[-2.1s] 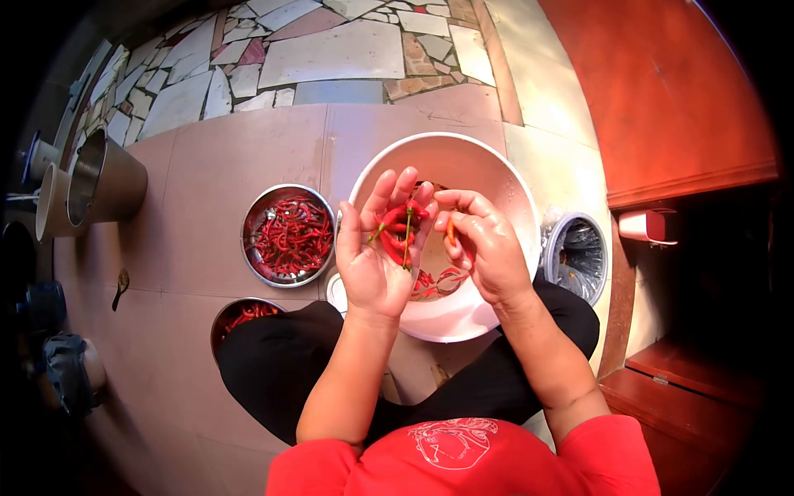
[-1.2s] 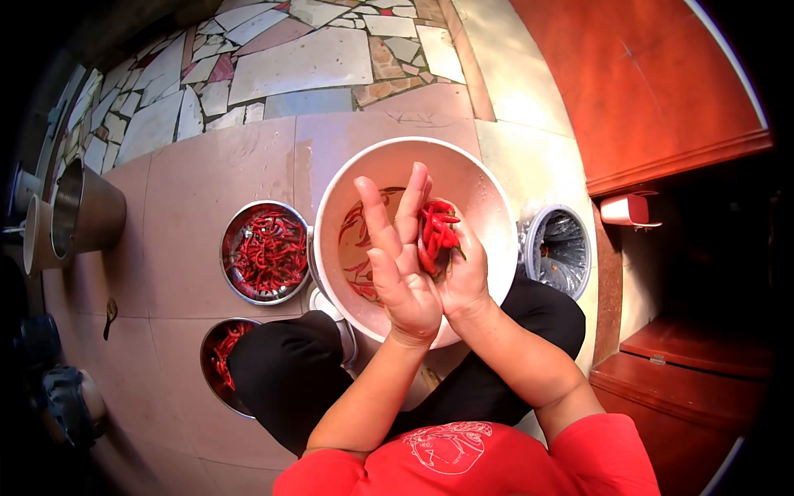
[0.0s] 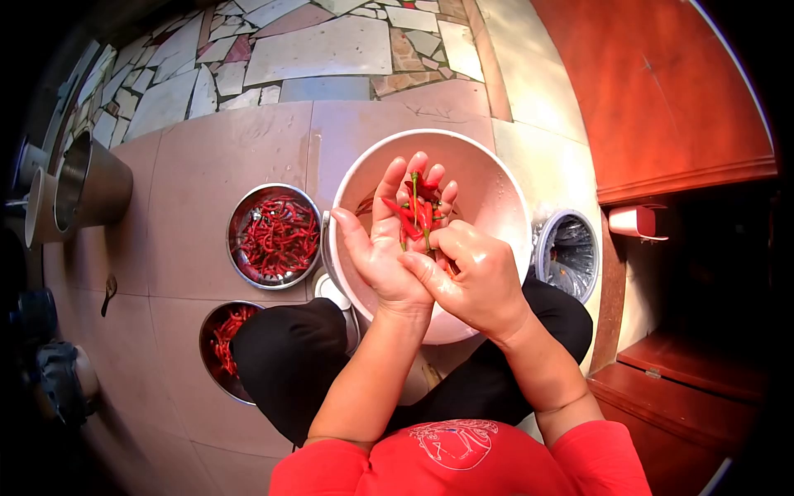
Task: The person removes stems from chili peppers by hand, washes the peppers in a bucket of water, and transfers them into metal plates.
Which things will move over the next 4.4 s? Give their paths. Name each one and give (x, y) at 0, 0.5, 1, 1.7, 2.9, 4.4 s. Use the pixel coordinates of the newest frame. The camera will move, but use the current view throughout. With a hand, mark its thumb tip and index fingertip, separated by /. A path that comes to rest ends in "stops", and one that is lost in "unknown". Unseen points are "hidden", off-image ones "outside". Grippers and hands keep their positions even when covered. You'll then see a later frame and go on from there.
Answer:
handful of small red chili peppers: (417, 211) (400, 214) (397, 215) (328, 247) (399, 258) (481, 285)
left hand: (329, 212)/(401, 161) (330, 205)/(380, 158) (326, 198)/(375, 149) (294, 226)/(312, 198) (368, 223)/(389, 207) (477, 258)/(480, 243)
right hand: (411, 261)/(434, 256) (430, 263)/(436, 255) (453, 220)/(450, 211) (426, 235)/(418, 226) (437, 227)/(435, 223) (525, 264)/(520, 257)

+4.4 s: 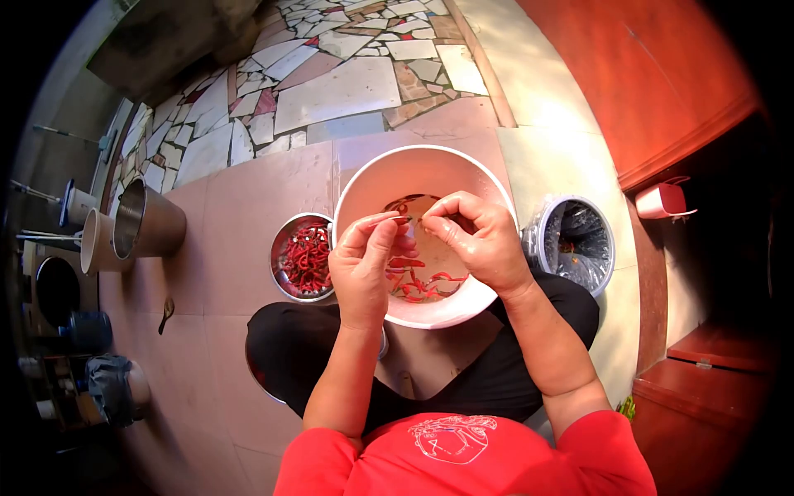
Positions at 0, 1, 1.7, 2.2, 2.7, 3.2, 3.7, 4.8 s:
handful of small red chili peppers: (399, 246) (442, 242) (462, 265) (448, 260) (445, 263) (441, 266) (435, 269) hidden
left hand: (387, 223)/(395, 214) (428, 219)/(443, 219) (470, 238)/(470, 233) (453, 231)/(456, 228) (453, 231)/(449, 222) (448, 230)/(450, 215) (442, 232)/(452, 229) (209, 265)/(207, 252)
right hand: (430, 223)/(429, 219) (585, 218)/(586, 216) (475, 211)/(454, 208) (479, 218)/(475, 210) (465, 232)/(465, 228) (477, 223)/(470, 216) (493, 221)/(487, 223) (412, 266)/(414, 258)

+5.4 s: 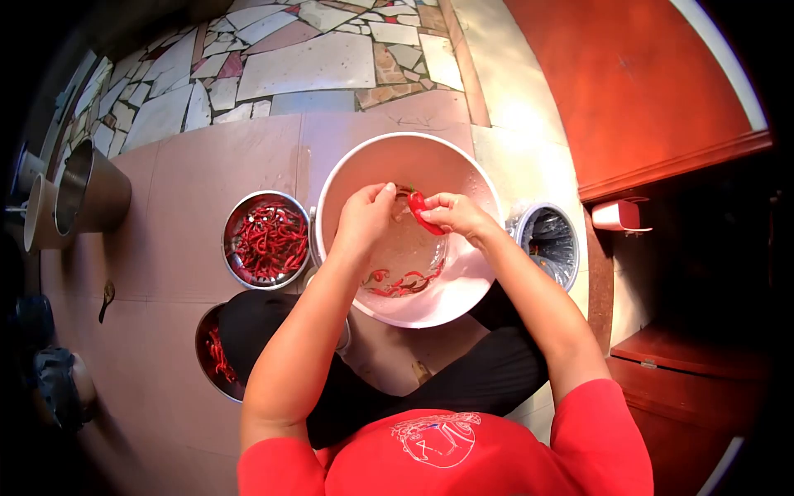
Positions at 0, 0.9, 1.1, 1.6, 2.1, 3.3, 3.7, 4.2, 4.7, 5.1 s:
large red chili pepper: (424, 213) (438, 212) (435, 214) (435, 225) (427, 223) (431, 222) (435, 236) (430, 207) (429, 214) (448, 213)
left hand: (394, 185)/(399, 190) (431, 203)/(434, 192) (431, 206)/(433, 197) (427, 203)/(429, 197) (417, 198)/(421, 193) (425, 201)/(431, 199) (436, 213)/(433, 210) (420, 192)/(421, 186) (429, 202)/(425, 186) (442, 223)/(434, 190)
right hand: (423, 214)/(422, 210) (452, 229)/(451, 216) (446, 232)/(447, 219) (439, 228)/(441, 232) (443, 220)/(437, 220) (441, 223)/(446, 208) (446, 226)/(449, 224) (466, 211)/(464, 207) (442, 227)/(434, 220) (443, 228)/(437, 226)

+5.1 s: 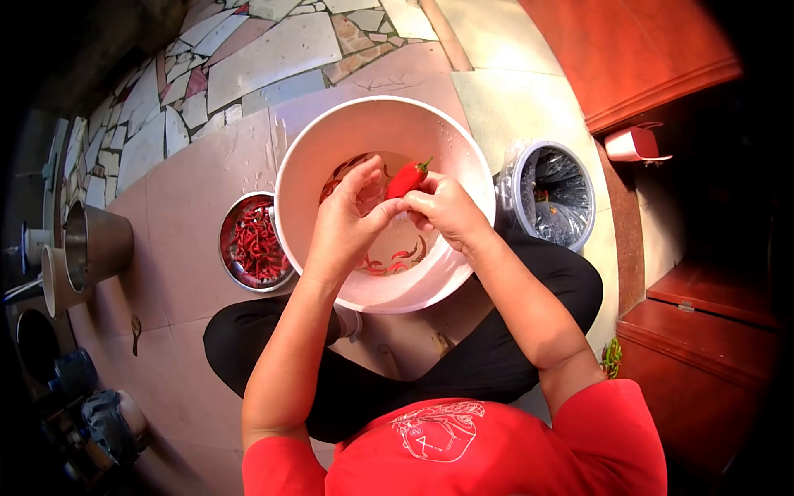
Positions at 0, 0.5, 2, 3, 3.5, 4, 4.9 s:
large red chili pepper: (404, 181) (411, 182) (406, 179) (397, 176) (378, 150) (431, 152) (409, 156)
left hand: (394, 196)/(379, 159) (396, 207)/(389, 180) (398, 200)/(393, 188) (386, 196)/(380, 181) (388, 179)/(393, 172) (427, 174)/(450, 173) (401, 158)/(437, 168)
right hand: (401, 200)/(395, 199) (408, 200)/(403, 200) (407, 179)/(406, 180) (403, 186)/(395, 183) (426, 177)/(422, 170) (559, 175)/(554, 162) (563, 191)/(555, 173)

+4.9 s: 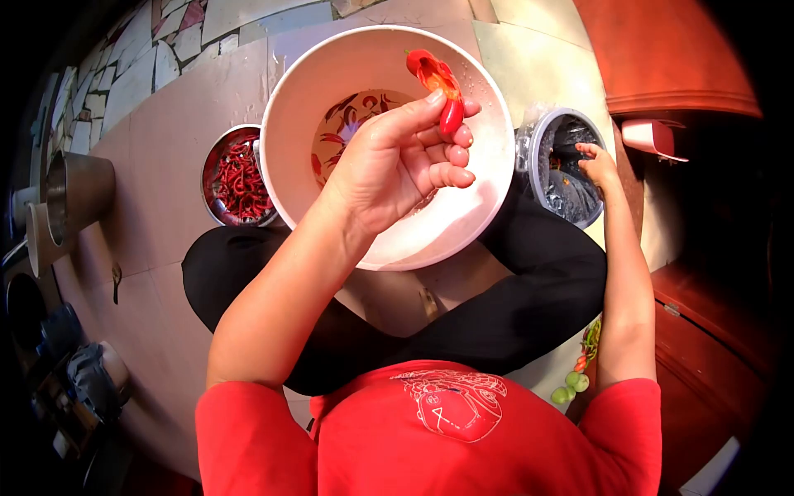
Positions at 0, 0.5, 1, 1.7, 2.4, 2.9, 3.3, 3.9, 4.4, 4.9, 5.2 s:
large red chili pepper: (440, 89) (469, 114) (471, 95) (427, 92) (441, 85) (399, 139) (391, 138) (380, 137) (394, 104) (391, 90) (373, 108)
left hand: (431, 90)/(471, 111) (454, 116)/(488, 135) (468, 111)/(462, 87) (425, 119)/(420, 73) (423, 86)/(428, 100) (401, 149)/(397, 152) (380, 145)/(372, 138) (367, 141)/(349, 135) (395, 107)/(407, 108) (381, 96)/(402, 94) (372, 98)/(391, 104)
right hand: (580, 164)/(575, 145) (574, 110)/(568, 102) (512, 87)/(490, 78) (479, 110)/(459, 84) (415, 148)/(410, 130) (433, 131)/(434, 128) (410, 133)/(410, 128) (410, 161)/(408, 160) (426, 107)/(418, 124) (438, 102)/(441, 89) (421, 128)/(422, 116)

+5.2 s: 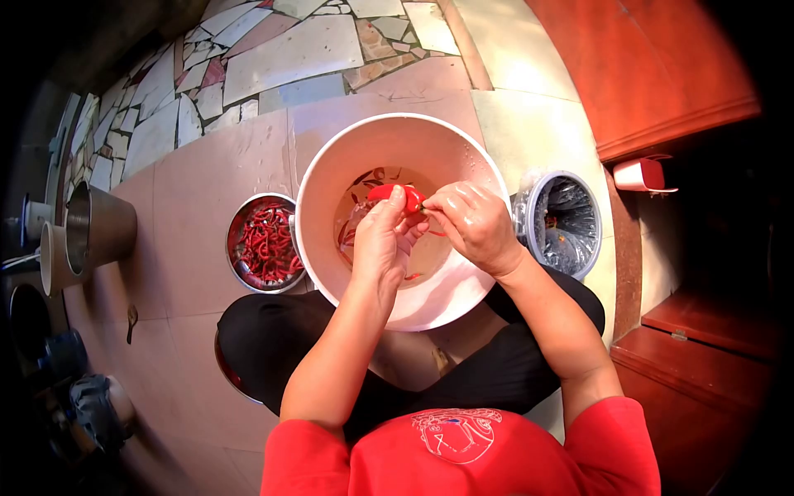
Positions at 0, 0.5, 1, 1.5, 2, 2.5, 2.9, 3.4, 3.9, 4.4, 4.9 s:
large red chili pepper: (396, 197) (404, 205) (409, 194) (408, 196) (412, 195) (421, 212) (422, 181) (410, 214) (414, 209) (404, 207) hidden
left hand: (394, 188)/(409, 192) (411, 197)/(419, 207) (423, 193)/(423, 181) (419, 193)/(422, 182) (411, 189)/(424, 184) (426, 223)/(421, 221) (428, 181)/(443, 173) (409, 221)/(395, 219) (406, 211)/(394, 201) stops
right hand: (434, 214)/(436, 205) (441, 212)/(434, 216) (445, 206)/(440, 205) (452, 207)/(444, 208) (460, 199)/(456, 208) (557, 208)/(565, 182) (536, 195)/(535, 176) (507, 190)/(505, 167) (510, 206)/(505, 175) stops

